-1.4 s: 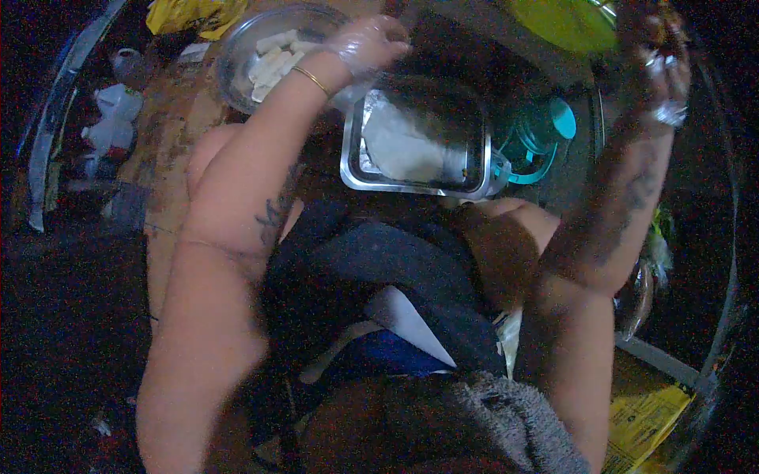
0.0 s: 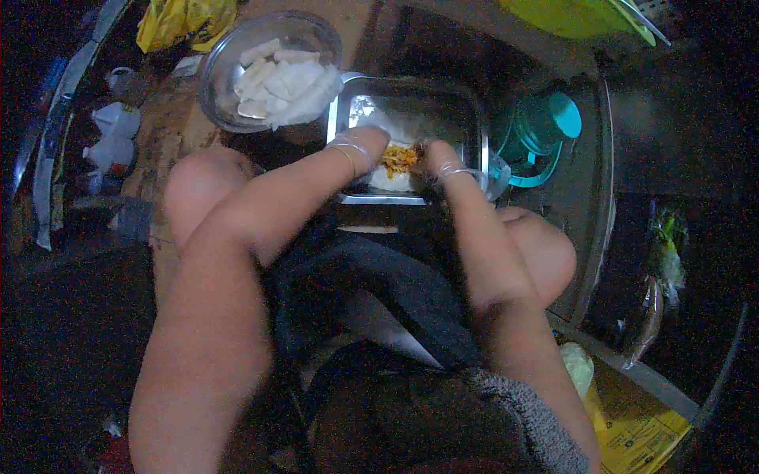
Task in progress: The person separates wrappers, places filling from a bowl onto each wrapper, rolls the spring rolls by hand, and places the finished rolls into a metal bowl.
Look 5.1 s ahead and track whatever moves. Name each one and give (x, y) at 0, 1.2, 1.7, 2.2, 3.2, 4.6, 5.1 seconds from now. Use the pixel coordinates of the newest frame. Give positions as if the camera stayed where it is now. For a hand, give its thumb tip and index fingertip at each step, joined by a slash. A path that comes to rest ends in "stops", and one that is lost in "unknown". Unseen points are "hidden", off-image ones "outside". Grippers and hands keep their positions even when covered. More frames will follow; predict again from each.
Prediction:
white spring roll wrapper / spring roll: (397, 161) (343, 219) (325, 203) (358, 180) (379, 171) (401, 164) (399, 167)
left hand: (379, 152)/(379, 147) (332, 184)/(336, 180) (320, 154)/(326, 149) (337, 148)/(341, 145) (355, 140)/(358, 136) (377, 132)/(378, 129) (379, 148)/(378, 146)

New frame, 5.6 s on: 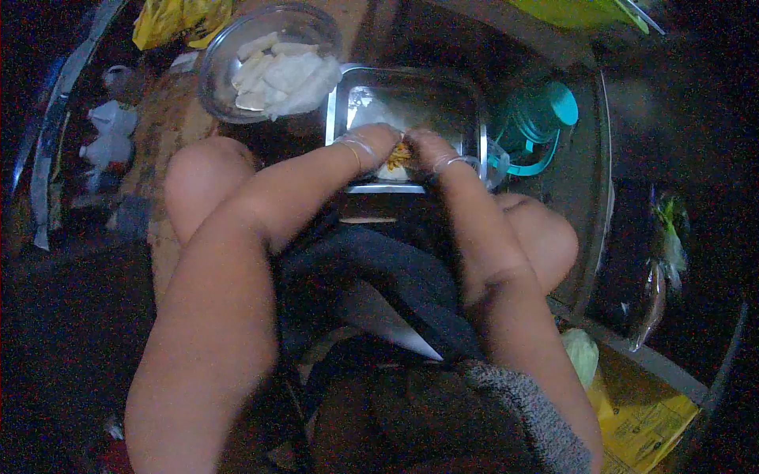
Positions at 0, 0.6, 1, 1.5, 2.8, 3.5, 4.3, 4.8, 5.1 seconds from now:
white spring roll wrapper / spring roll: (397, 158) (408, 164) (421, 157) (408, 141) (432, 136) (438, 124) (430, 123) (437, 121) (437, 119)
left hand: (386, 147)/(390, 141) (383, 183)/(381, 182) (398, 164)/(397, 157) (398, 144)/(392, 130) (421, 139)/(420, 130) (435, 124)/(429, 119) (419, 121)/(412, 117) (438, 114)/(427, 112) (432, 115)/(424, 111)
right hand: (409, 159)/(407, 142) (434, 131)/(436, 121) (425, 147)/(428, 126) (409, 156)/(412, 139) (436, 126)/(440, 120) (435, 128)/(437, 119) (436, 129)/(438, 112) (449, 130)/(455, 124) (455, 120)/(461, 118)

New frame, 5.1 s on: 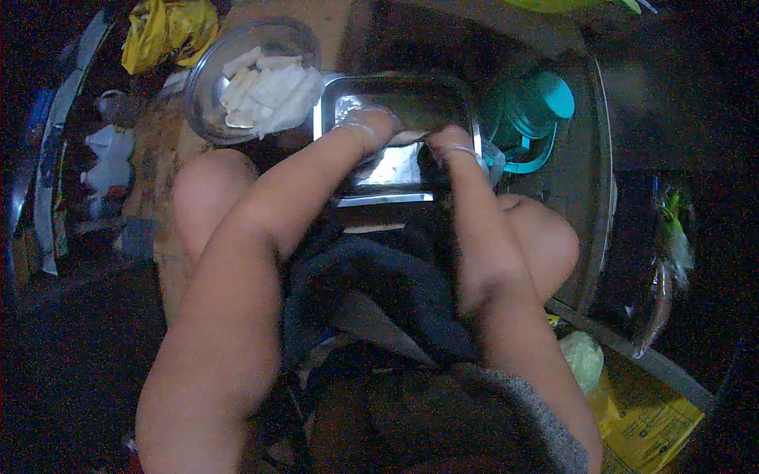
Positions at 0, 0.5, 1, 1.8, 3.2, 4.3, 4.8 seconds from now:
white spring roll wrapper / spring roll: (407, 137) (406, 139) (395, 147) (398, 139) (409, 138) (384, 135) (392, 142)
left hand: (399, 135)/(392, 131) (391, 133)/(393, 132) (372, 147)/(386, 135) (384, 140)/(380, 138) (388, 139)/(395, 137) (362, 108)/(359, 104) (369, 141)/(366, 136)
right hand: (427, 136)/(435, 131) (431, 150)/(434, 148) (422, 130)/(430, 122) (417, 132)/(422, 121) (427, 132)/(426, 132) (403, 141)/(403, 128) (407, 148)/(403, 138)

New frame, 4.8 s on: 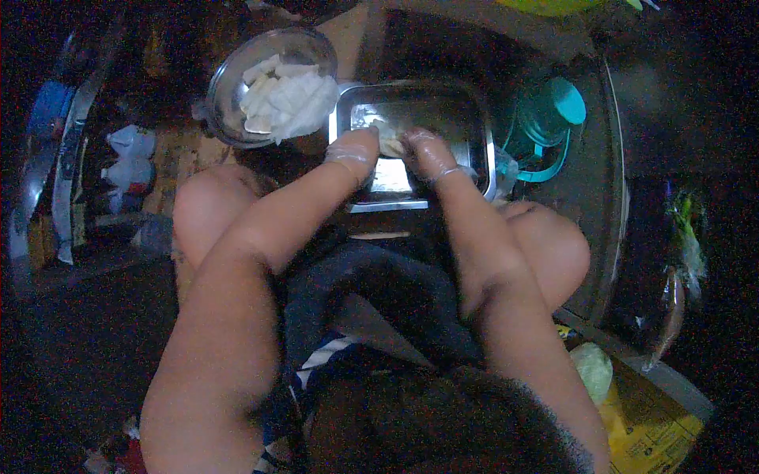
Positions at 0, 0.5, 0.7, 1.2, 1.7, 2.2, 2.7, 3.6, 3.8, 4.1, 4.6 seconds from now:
white spring roll wrapper / spring roll: (391, 143) (395, 139) (399, 137) (389, 133) (393, 139) (388, 138) (389, 140) (392, 139) (392, 141) (398, 135) (396, 123)
left hand: (368, 143)/(367, 139) (391, 139)/(387, 123) (386, 135)/(382, 124) (378, 124)/(373, 115) (383, 149)/(378, 140) (379, 147)/(373, 138) (376, 140)/(373, 132) (386, 146)/(385, 139) (386, 143)/(383, 135) (400, 139)/(397, 125) (386, 94)/(380, 96)
right hand: (406, 149)/(403, 139) (405, 144)/(401, 132) (401, 138)/(410, 123) (401, 138)/(399, 128) (408, 141)/(401, 133) (398, 134)/(401, 119) (399, 151)/(399, 130) (390, 148)/(397, 130) (395, 152)/(397, 133) (400, 137)/(403, 127) (404, 135)/(408, 113)

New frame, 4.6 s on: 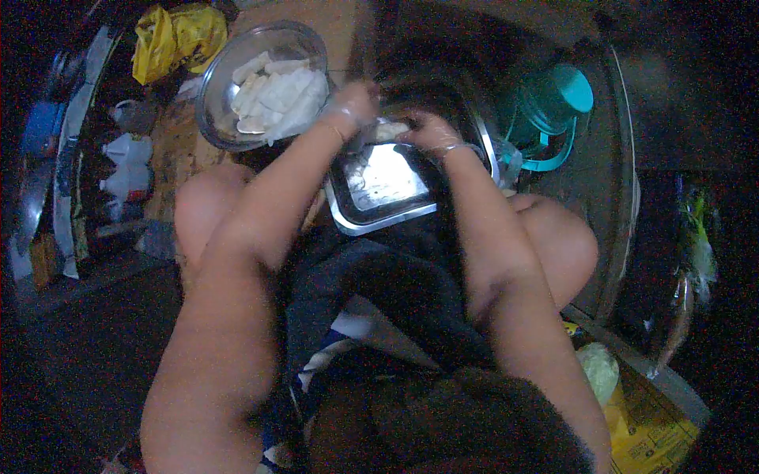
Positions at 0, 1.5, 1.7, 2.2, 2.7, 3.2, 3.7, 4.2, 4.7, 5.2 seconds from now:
white spring roll wrapper / spring roll: (390, 129) (398, 137) (400, 127) (415, 116) (397, 93) (376, 110) (283, 69) (207, 100) (223, 90) (231, 101)
left hand: (377, 99)/(372, 100) (391, 143)/(396, 125) (387, 130)/(393, 118) (402, 109)/(442, 109) (395, 106)/(385, 103) (357, 146)/(347, 113) (251, 83)/(257, 87) (191, 71)/(193, 75) (212, 76)/(206, 79) (221, 90)/(218, 88)
right hand: (398, 143)/(402, 117) (403, 153)/(406, 121) (394, 136)/(402, 111) (478, 99)/(424, 52) (415, 99)/(411, 84) (364, 120)/(372, 105) (356, 47)/(372, 43) (352, 58)/(372, 63) (337, 54)/(345, 59) (383, 66)/(396, 61)

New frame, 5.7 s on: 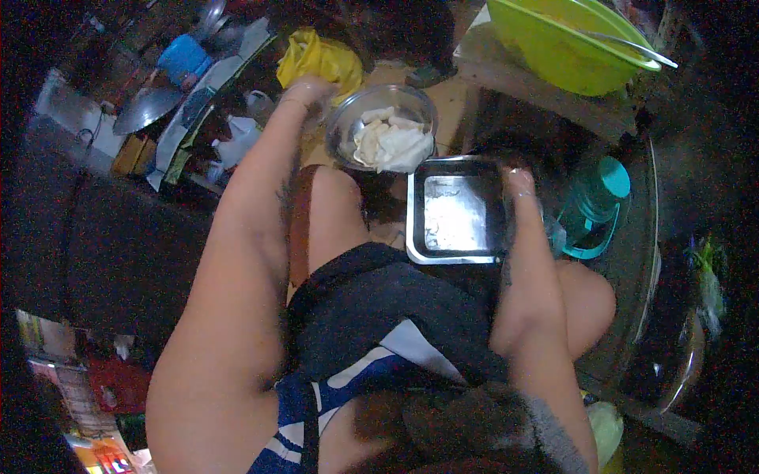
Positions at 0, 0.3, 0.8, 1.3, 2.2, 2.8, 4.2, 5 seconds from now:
white spring roll wrapper / spring roll: (365, 143) (365, 143) hidden hidden (477, 82) (463, 97) (365, 125) hidden
left hand: (328, 93)/(321, 94) (320, 96)/(310, 97) (355, 99)/(351, 102) (359, 99)/(354, 100) (510, 54)/(503, 39) (480, 70)/(478, 59) (362, 97)/(354, 100) (389, 94)/(386, 92)
right hand: (491, 169)/(504, 172) (456, 136)/(461, 131) (448, 94)/(450, 95) (456, 83)/(457, 85) (509, 124)/(542, 94) (503, 110)/(518, 97) (490, 78)/(487, 78) (491, 76)/(487, 78)

